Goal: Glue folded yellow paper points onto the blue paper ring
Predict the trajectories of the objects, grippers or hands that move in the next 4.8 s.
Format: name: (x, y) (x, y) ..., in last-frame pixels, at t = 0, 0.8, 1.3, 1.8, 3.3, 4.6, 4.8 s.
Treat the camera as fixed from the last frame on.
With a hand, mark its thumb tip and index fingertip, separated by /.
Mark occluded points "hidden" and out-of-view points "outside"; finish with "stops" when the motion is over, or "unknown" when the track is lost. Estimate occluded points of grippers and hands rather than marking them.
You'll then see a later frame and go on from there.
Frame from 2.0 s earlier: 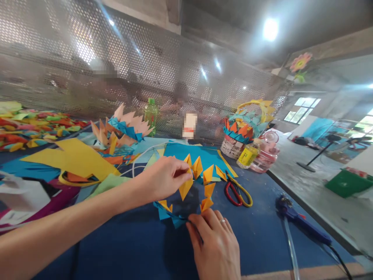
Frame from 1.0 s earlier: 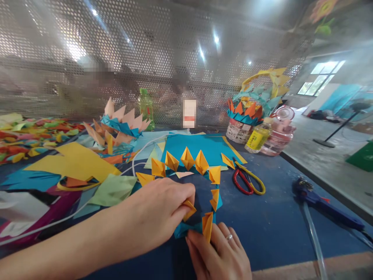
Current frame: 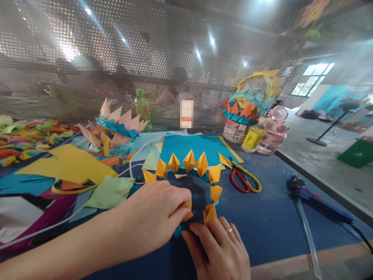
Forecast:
folded yellow paper point: (188, 211) (184, 216) (186, 222) (188, 226) (185, 221) (178, 218) (178, 218)
left hand: (184, 204)/(176, 218) (181, 209)/(176, 226) (170, 226)/(187, 227) (171, 226)/(195, 222) (179, 217)/(176, 227) (177, 211)/(183, 223) (183, 183)/(178, 202)
right hand: (190, 230)/(192, 232) (192, 225)/(189, 231) (193, 225)/(190, 229) (193, 225)/(186, 226) (191, 227)/(186, 225) (234, 241)/(227, 231) (246, 233)/(240, 232)

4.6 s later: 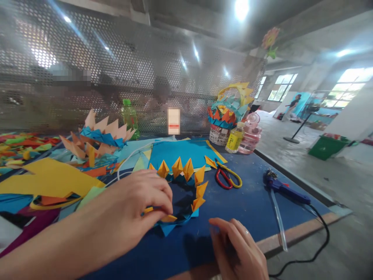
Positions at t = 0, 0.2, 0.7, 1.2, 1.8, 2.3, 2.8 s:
blue paper ring with yellow points: (177, 197) (170, 202) stops
folded yellow paper point: (210, 163) (210, 163) (210, 163) (206, 161) (209, 153) (200, 174) (193, 178)
left hand: (164, 210)/(169, 220) (168, 184)/(163, 201) (180, 182)/(177, 192) (176, 189)/(182, 197) (180, 181)/(167, 197) (198, 177)/(202, 175) (195, 172)/(193, 174)
right hand: (217, 232)/(210, 224) (227, 224)/(222, 224) (216, 168)/(218, 168) (205, 169)/(205, 162) (208, 150)/(207, 154) (200, 170)/(200, 172) (209, 189)/(207, 172)

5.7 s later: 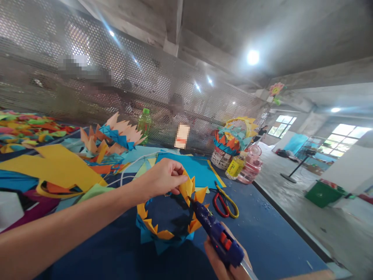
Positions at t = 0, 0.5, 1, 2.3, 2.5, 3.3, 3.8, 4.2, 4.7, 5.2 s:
blue paper ring with yellow points: (168, 216) (168, 216) (168, 216) (176, 213) (177, 212) (179, 216) (180, 216) (179, 218) (178, 219) (182, 220)
folded yellow paper point: (166, 234) (166, 234) (166, 234) (166, 234) (166, 234) (166, 234) (166, 234) (166, 234) (170, 239) (167, 244)
folded yellow paper point: (187, 189) (187, 186) (186, 184) (186, 213) (186, 215) (187, 220) (186, 213) (179, 204) (176, 197) (185, 211)
left hand: (190, 179)/(186, 183) (189, 175)/(185, 181) (187, 172)/(185, 178) (188, 204)/(182, 210) (186, 209)/(181, 214) (184, 215)/(179, 224) (181, 208)/(177, 221) (178, 197)/(172, 206) (172, 193)/(166, 200) (180, 208)/(177, 217)

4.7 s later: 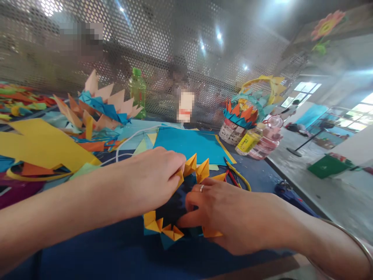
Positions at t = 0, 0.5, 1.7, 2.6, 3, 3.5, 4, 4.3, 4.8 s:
blue paper ring with yellow points: (183, 205) (188, 206) hidden (189, 211) (188, 208) (190, 209) (195, 218) (196, 223) (202, 231)
folded yellow paper point: (173, 233) (169, 239) hidden hidden hidden hidden hidden hidden hidden
folded yellow paper point: (179, 179) (191, 196) (196, 226) (201, 235) (201, 236) (202, 239) hidden hidden hidden
left hand: (174, 174)/(167, 183) (184, 193)/(181, 204) (191, 217)/(185, 230) (202, 231)/(192, 245) (200, 234)/(190, 246) (200, 240)/(193, 246) (209, 248)/(223, 202) (228, 259)/(222, 197) (212, 257)/(210, 203)
right hand: (207, 236)/(190, 230) (202, 238)/(210, 247) unknown

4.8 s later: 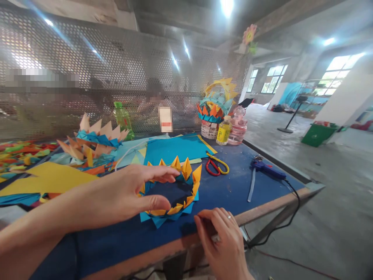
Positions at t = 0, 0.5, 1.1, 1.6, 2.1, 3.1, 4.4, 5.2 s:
blue paper ring with yellow points: (170, 191) (173, 197) (169, 194) (168, 191) (167, 191) (167, 192) (169, 196) (165, 199)
left hand: (173, 199)/(178, 178) (164, 218)/(168, 194) (168, 216)/(171, 216) (169, 213)/(173, 215) (173, 212)/(176, 208) (169, 219)/(171, 219) (143, 214)/(148, 190) (141, 205)/(145, 183)
right hand: (201, 218)/(198, 221) (198, 210)/(199, 178) (181, 212)/(160, 180) (185, 208)/(161, 184) (182, 209)/(160, 181) (183, 211)/(161, 184) (198, 194)/(194, 195) (189, 187)/(183, 184)

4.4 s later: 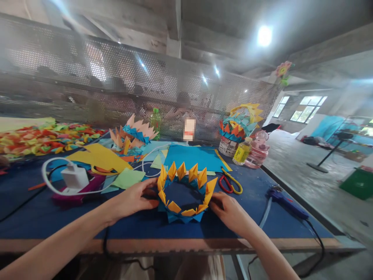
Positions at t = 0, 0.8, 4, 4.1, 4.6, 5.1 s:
blue paper ring with yellow points: (185, 194) (183, 194) hidden hidden (185, 154) (183, 155)
left hand: (163, 202)/(168, 185) (164, 193)/(168, 177) unknown
right hand: (210, 202)/(205, 202) (203, 192)/(198, 188) unknown

